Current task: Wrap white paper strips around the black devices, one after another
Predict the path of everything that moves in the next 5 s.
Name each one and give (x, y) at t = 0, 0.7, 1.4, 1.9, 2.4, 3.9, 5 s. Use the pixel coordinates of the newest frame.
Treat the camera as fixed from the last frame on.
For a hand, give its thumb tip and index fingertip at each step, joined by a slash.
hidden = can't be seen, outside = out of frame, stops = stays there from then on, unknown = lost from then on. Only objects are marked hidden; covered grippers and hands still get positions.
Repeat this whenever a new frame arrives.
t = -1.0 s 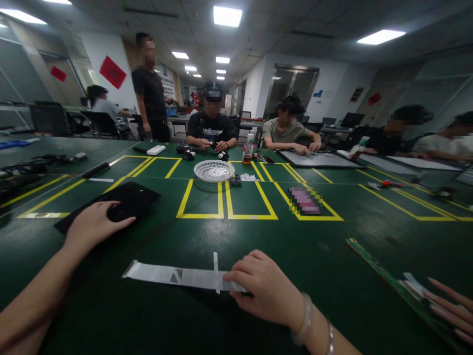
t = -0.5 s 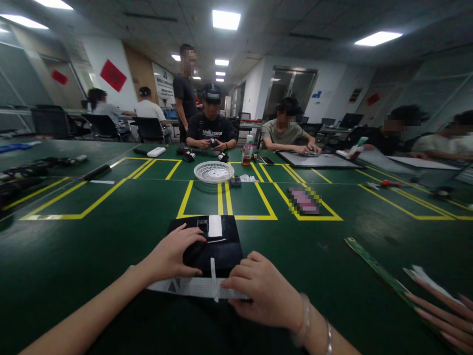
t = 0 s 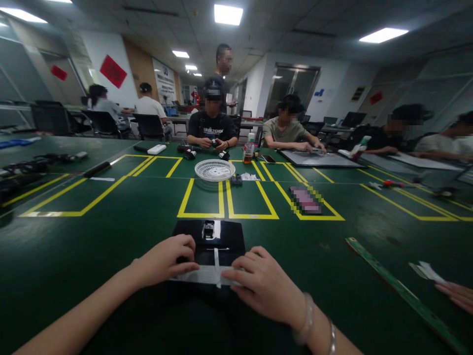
flat black plastic device: (208, 248) (208, 250) (207, 250) (190, 232) (86, 210) (54, 228) (54, 228)
white ribbon strip with tape: (201, 274) (201, 261) (200, 261) (185, 244) (86, 222) (84, 215) (192, 272)
left hand: (196, 264)/(191, 268) (191, 256)/(187, 254) (201, 284)/(211, 240) (189, 258)/(193, 234) (116, 219)/(108, 214) (113, 211)/(109, 212) (145, 219)/(140, 206)
right hand: (236, 284)/(222, 274) (240, 270)/(229, 266) (235, 274)/(228, 259) (239, 272)/(228, 262) (239, 275)/(227, 266) (238, 278)/(227, 269) (235, 283)/(229, 274)

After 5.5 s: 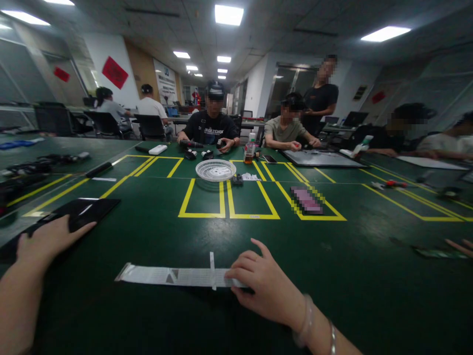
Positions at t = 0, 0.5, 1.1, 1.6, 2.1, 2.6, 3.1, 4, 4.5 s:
flat black plastic device: (66, 225) (74, 222) (199, 238) (206, 245) (204, 244) (204, 244) (206, 244) (156, 211) (60, 225)
white ribbon strip with tape: (189, 277) (188, 278) (188, 287) (187, 285) (200, 259) (200, 255) (200, 254) (151, 224) (72, 227)
right hand: (236, 288)/(226, 281) (235, 290)/(225, 282) (238, 300)/(225, 290) (236, 289)/(224, 283) (252, 264)/(229, 255) (252, 265)/(228, 254) (252, 267)/(228, 254) (252, 262)/(230, 245) (248, 264)/(229, 248)

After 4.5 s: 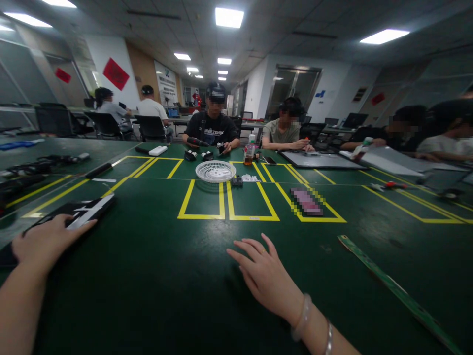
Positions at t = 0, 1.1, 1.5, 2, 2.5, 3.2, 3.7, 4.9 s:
flat black plastic device: (58, 227) (53, 232) (53, 232) (53, 232) (53, 232) (54, 232) hidden (204, 248)
white ribbon strip with tape: (70, 229) (111, 219) (122, 216) (199, 260) (197, 264) (189, 271) (188, 274) (188, 284)
right hand: (247, 266)/(228, 250) (245, 269)/(227, 254) (245, 268)/(227, 253) (239, 274)/(234, 265) (237, 280)/(226, 266) (236, 280)/(224, 275) (235, 281)/(223, 275) (234, 281)/(221, 277)

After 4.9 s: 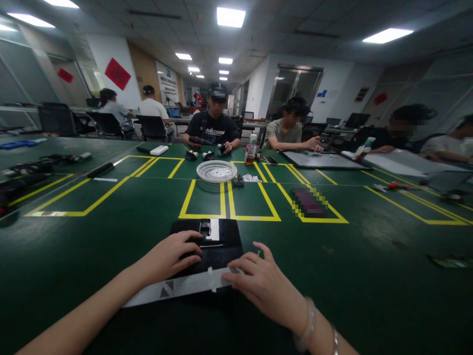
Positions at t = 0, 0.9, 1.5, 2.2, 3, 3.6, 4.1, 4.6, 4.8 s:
flat black plastic device: (206, 248) (205, 248) (206, 249) (205, 249) (93, 207) (60, 227) stops
white ribbon strip with tape: (189, 284) (198, 257) (199, 257) (199, 257) (92, 220) (76, 228) (80, 227) (116, 214) (163, 225)
left hand: (197, 259)/(201, 256) (190, 253)/(186, 250) (199, 265)/(205, 242) (201, 278)/(210, 243) (121, 212)/(102, 207) (102, 220)/(77, 220) (95, 219)/(73, 234) (126, 213)/(121, 211) (165, 227)/(163, 225)
right hand: (235, 281)/(222, 277) (248, 266)/(226, 255) (246, 269)/(225, 257) (252, 264)/(228, 244) (249, 265)/(230, 248) unknown

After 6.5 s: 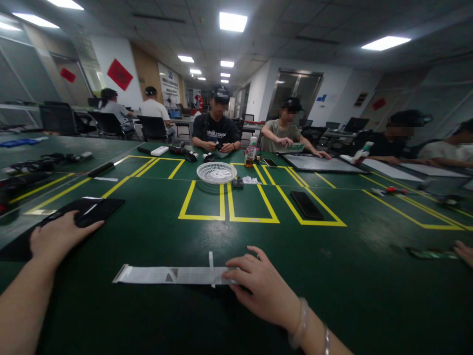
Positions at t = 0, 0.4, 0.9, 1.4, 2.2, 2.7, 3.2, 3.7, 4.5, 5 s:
flat black plastic device: hidden (147, 208) (209, 252) (210, 255) (209, 256) (210, 256) (209, 257) (179, 221) (52, 231) (53, 231)
white ribbon strip with tape: (188, 275) (186, 286) (187, 304) (189, 295) (202, 270) (203, 269) (202, 269) (172, 235) (67, 229) (87, 221)
right hand: (236, 285)/(223, 278) (237, 298)/(225, 289) (237, 308)/(224, 301) (237, 300)/(225, 293) (245, 275)/(233, 273) (239, 278)/(231, 273) (238, 276)/(230, 268) (244, 269)/(232, 260) (241, 276)/(230, 270) (241, 277)/(230, 271)

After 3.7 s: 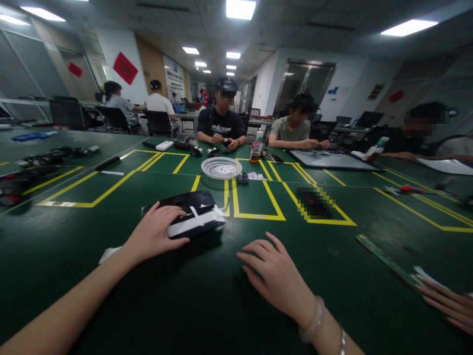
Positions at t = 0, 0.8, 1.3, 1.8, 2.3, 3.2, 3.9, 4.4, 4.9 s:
flat black plastic device: (183, 217) (57, 223) (57, 223) (57, 223) (57, 223) (57, 223) (206, 238) (216, 250) (214, 250)
white ribbon strip with tape: (176, 230) (74, 221) (92, 214) (110, 207) (205, 257) (199, 269) (189, 293) (195, 291) (206, 260)
left hand: (185, 238)/(185, 217) (101, 213)/(67, 237) unknown
right hand: (249, 266)/(236, 257) (246, 273)/(234, 267) (245, 274)/(234, 268) (245, 275)/(233, 269) (242, 277)/(239, 267) (242, 286)/(232, 277) (240, 301)/(226, 295) (236, 299)/(227, 291) (246, 268)/(234, 262)

